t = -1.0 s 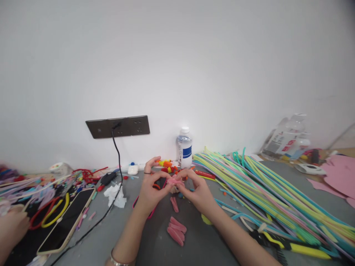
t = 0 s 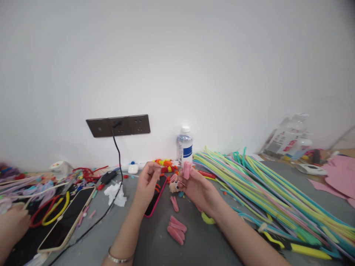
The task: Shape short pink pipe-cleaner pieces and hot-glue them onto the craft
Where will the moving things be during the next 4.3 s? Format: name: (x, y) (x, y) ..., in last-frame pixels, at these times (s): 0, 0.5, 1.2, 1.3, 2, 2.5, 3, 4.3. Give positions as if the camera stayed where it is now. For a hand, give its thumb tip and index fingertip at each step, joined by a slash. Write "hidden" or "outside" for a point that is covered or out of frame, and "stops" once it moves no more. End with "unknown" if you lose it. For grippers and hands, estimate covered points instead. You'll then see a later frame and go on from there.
pink pipe-cleaner bundle: (187, 171) (183, 172) (176, 181) (176, 181) (172, 177) (176, 173) (174, 178) (173, 180)
left hand: (159, 168)/(159, 169) (163, 170)/(166, 171) (173, 185)/(172, 176) (172, 184)/(172, 177) (169, 177)/(169, 175) (167, 177)/(170, 168) (173, 180)/(169, 176) (171, 180)/(168, 180)
right hand: (189, 170)/(187, 175) (184, 173)/(184, 176) (180, 176)/(178, 182) (181, 177)/(178, 182) (177, 179)/(176, 176) (182, 173)/(181, 174) (180, 177)/(180, 177) (178, 181)/(178, 179)

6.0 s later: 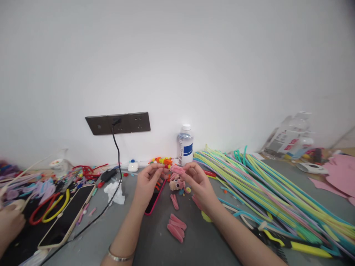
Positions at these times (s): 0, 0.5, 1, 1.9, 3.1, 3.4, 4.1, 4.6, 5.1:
pink pipe-cleaner bundle: (177, 170) (177, 171) (181, 169) (182, 167) (183, 166) (175, 178) outside outside outside
left hand: (164, 168)/(164, 168) (155, 163)/(156, 171) (164, 168)/(164, 172) (164, 168)/(163, 177) (176, 180)/(171, 182) (169, 193)/(163, 196) outside/(103, 248) outside/(109, 265) outside
right hand: (182, 171)/(185, 172) (181, 172)/(183, 173) (185, 170)/(185, 172) (186, 170)/(186, 170) (187, 170)/(187, 170) (179, 180)/(179, 178) outside outside (91, 217)/(88, 216)

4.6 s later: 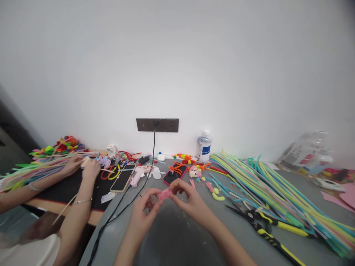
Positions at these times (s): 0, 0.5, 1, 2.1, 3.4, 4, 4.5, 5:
pink pipe-cleaner bundle: (164, 195) (120, 198) (110, 199) (167, 178) (185, 165) stops
pink hot glue gun: (137, 176) (137, 176) (145, 168) (208, 174) (210, 171) stops
left hand: (161, 200)/(162, 195) (117, 204)/(114, 200) (106, 207)/(103, 204) (164, 180)/(163, 179) (185, 167)/(183, 166) stops
right hand: (170, 193)/(169, 194) (144, 176)/(142, 176) (136, 181)/(145, 166) (210, 181)/(211, 194) (207, 173)/(207, 182) (208, 173)/(209, 182) (209, 172)/(209, 181) (208, 175)/(208, 183)

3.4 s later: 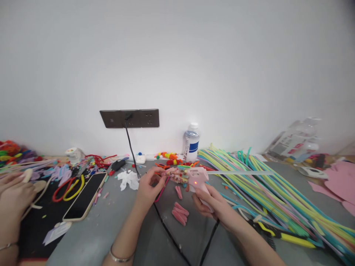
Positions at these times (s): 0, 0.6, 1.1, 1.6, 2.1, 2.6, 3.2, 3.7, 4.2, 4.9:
pink pipe-cleaner bundle: (167, 173) (167, 173) (166, 173) (167, 172) (168, 172) (166, 171) (149, 177) (126, 208) outside (174, 161)
pink hot glue gun: (199, 183) (201, 181) (203, 180) (201, 182) (199, 183) (202, 181) (204, 180) (100, 202) (96, 217) (96, 217)
left hand: (166, 176)/(165, 175) (164, 176)/(164, 174) (164, 176)/(164, 175) (163, 176)/(164, 175) (164, 176)/(165, 175) (163, 175)/(162, 174) (147, 182)/(143, 180) unknown
right hand: (196, 188)/(196, 196) (197, 187)/(198, 195) (198, 185)/(198, 193) (197, 190)/(196, 197) (195, 191)/(194, 199) (198, 188)/(199, 196) (204, 179)/(198, 193) (106, 214)/(103, 201) (143, 207)/(140, 204) (180, 193)/(180, 196)

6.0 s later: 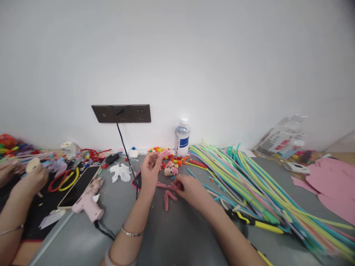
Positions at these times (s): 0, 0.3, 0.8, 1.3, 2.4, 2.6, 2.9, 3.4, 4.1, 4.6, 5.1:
pink pipe-cleaner bundle: (164, 154) (160, 156) (166, 158) (169, 161) (173, 164) (174, 165) (176, 166) stops
short pink pipe-cleaner piece: (173, 187) (178, 179) (182, 171) (185, 165) (187, 161) (183, 165) (180, 169) (180, 169) hidden hidden hidden
left hand: (162, 156)/(159, 156) (160, 157)/(157, 157) (165, 160)/(163, 160) (168, 163)/(166, 162) (170, 166)/(170, 165) (171, 167)/(171, 166) (172, 169)/(172, 167) (173, 171)/(175, 168) (173, 170)/(175, 168) (174, 171)/(175, 168) (177, 173)/(175, 169)
right hand: (172, 187)/(174, 188) (176, 180)/(179, 183) (182, 168)/(181, 170) (184, 163)/(185, 165) (190, 160)/(191, 162) (186, 163)/(187, 166) (183, 165)/(185, 169) (182, 166)/(186, 170) (183, 165)/(187, 170) (184, 165)/(188, 169) (181, 167)/(188, 170)

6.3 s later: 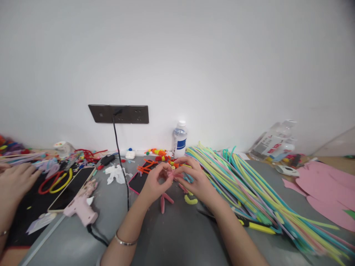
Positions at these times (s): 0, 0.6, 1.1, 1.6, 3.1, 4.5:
pink pipe-cleaner bundle: (171, 174) (174, 171) (173, 172) (173, 170) (174, 170) (177, 168)
left hand: (174, 175)/(172, 175) (170, 174)/(170, 172) (171, 171)/(168, 172) (171, 171)/(167, 170) (171, 171)/(167, 170) (172, 170)/(172, 168)
right hand: (175, 175)/(173, 176) (189, 164)/(183, 166) (179, 171)/(177, 172) (192, 160)/(194, 161) (191, 160)/(192, 163) (178, 175)/(177, 162)

